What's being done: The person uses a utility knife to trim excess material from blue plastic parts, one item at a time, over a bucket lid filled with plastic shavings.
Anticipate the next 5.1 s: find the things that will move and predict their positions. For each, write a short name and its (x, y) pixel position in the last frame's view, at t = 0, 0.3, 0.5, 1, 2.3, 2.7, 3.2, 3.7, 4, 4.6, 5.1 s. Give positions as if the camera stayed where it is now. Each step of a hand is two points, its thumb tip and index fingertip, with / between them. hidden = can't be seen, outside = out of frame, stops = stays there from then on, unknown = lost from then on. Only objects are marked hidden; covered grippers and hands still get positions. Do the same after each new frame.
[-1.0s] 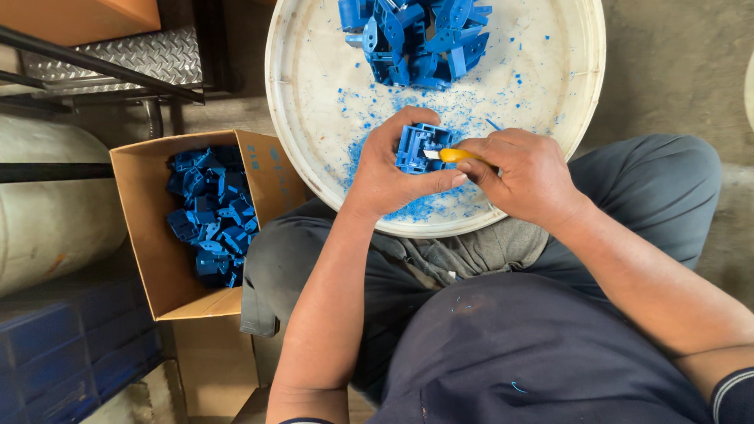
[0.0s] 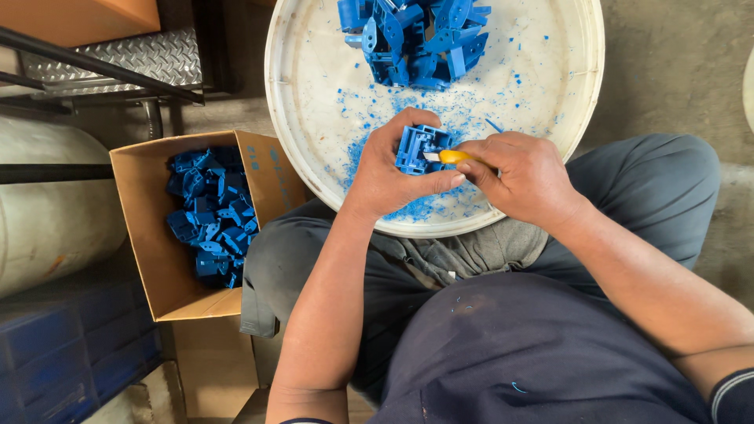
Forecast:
yellow utility knife: (455, 157) (454, 156) (452, 155) (450, 149) (452, 151) (455, 144) (449, 147) (444, 155) (455, 139) (455, 149) (452, 150)
left hand: (458, 181)/(439, 133) (457, 180)/(438, 132) (460, 176)/(436, 132) (455, 166)/(432, 125) (456, 169)/(436, 130) (465, 163)/(436, 124) (470, 169)/(436, 124) (466, 165)/(439, 131) (463, 159)/(431, 123) (467, 166)/(435, 125) (465, 165)/(436, 127)
right hand: (460, 168)/(457, 152) (459, 166)/(458, 149) (460, 167)/(457, 149) (461, 157)/(455, 149) (462, 162)/(454, 136) (466, 154)/(456, 144) (471, 158)/(459, 154) (465, 165)/(458, 164) (467, 149)/(454, 137) (474, 163)/(457, 140) (475, 161)/(454, 141)

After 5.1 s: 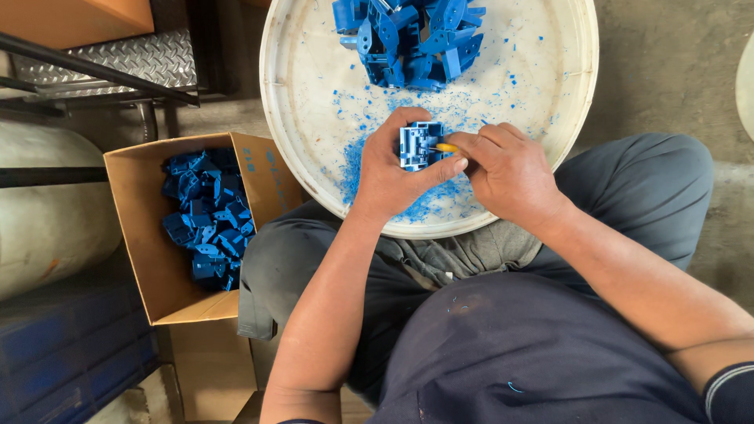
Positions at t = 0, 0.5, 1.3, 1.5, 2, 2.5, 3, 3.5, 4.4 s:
blue plastic housing part: (421, 146) (426, 157) (426, 155) (427, 157) (421, 151) (424, 155) (426, 159) (419, 153) (412, 169)
yellow utility knife: (449, 148) (447, 164) (454, 162) (452, 165) (450, 156) (449, 163) (453, 161) (482, 164) (498, 177)
left hand: (462, 164)/(433, 126) (453, 178)/(441, 137) (451, 185)/(443, 139) (454, 186)/(443, 139) (459, 175)/(436, 130) (457, 185)/(439, 134) (457, 193)/(443, 137) (451, 193)/(432, 130) (432, 187)/(406, 139)
right hand: (472, 160)/(451, 139) (458, 171)/(453, 166) (456, 172)/(455, 155) (457, 176)/(451, 160) (461, 167)/(452, 151) (460, 168)/(457, 162) (458, 167)/(462, 164) (490, 173)/(486, 164) (485, 191)/(480, 170)

